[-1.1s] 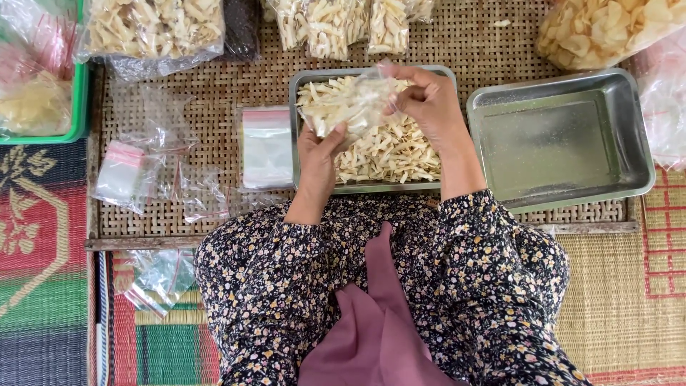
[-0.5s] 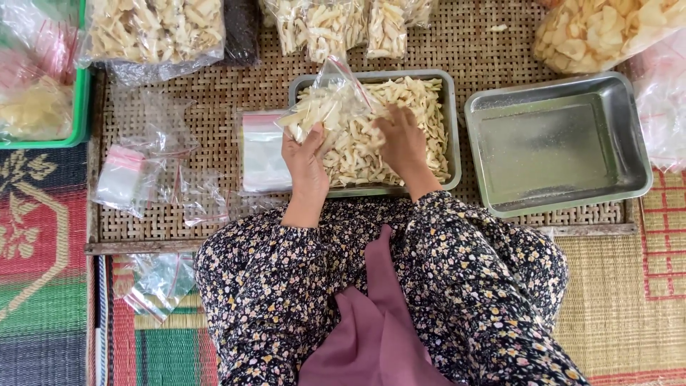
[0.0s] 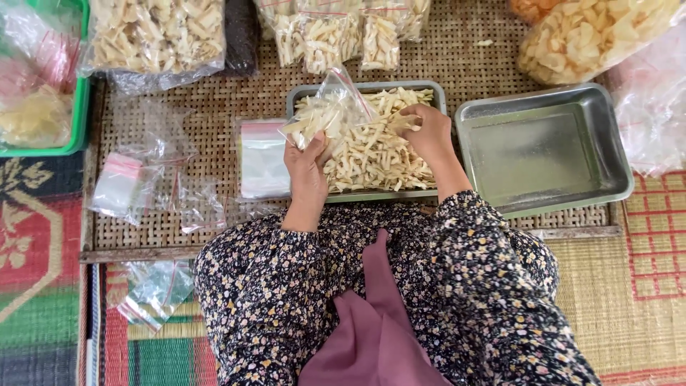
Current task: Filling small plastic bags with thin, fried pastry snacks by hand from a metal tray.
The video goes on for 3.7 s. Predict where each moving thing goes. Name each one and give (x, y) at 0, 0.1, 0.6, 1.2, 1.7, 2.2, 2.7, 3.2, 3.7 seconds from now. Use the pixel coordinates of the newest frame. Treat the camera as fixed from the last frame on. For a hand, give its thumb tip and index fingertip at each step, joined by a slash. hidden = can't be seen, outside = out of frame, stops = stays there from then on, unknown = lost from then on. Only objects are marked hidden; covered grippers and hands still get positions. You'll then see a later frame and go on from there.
small clear zip bag of snacks: (325, 114) (324, 115) (330, 113) (334, 116) (347, 121) (360, 126) (367, 133) (339, 113) (333, 112)
pinch of fried pastry sticks: hidden hidden hidden (407, 145) (415, 112) (397, 122) hidden hidden hidden
left hand: (324, 132)/(307, 122) (324, 130)/(307, 120) (327, 134)/(304, 121) (318, 132)/(309, 123) (335, 134)/(326, 122) (339, 135)/(336, 129) (363, 151)/(353, 134) (336, 133)/(322, 121) (328, 136)/(308, 118)
right hand: (401, 132)/(403, 113) (394, 132)/(399, 109) (407, 158)/(420, 140) (408, 152)/(406, 146) (422, 101)/(421, 104) (400, 130)/(407, 119) (387, 132)/(396, 127) (408, 125)/(412, 112) (405, 173)/(411, 153)

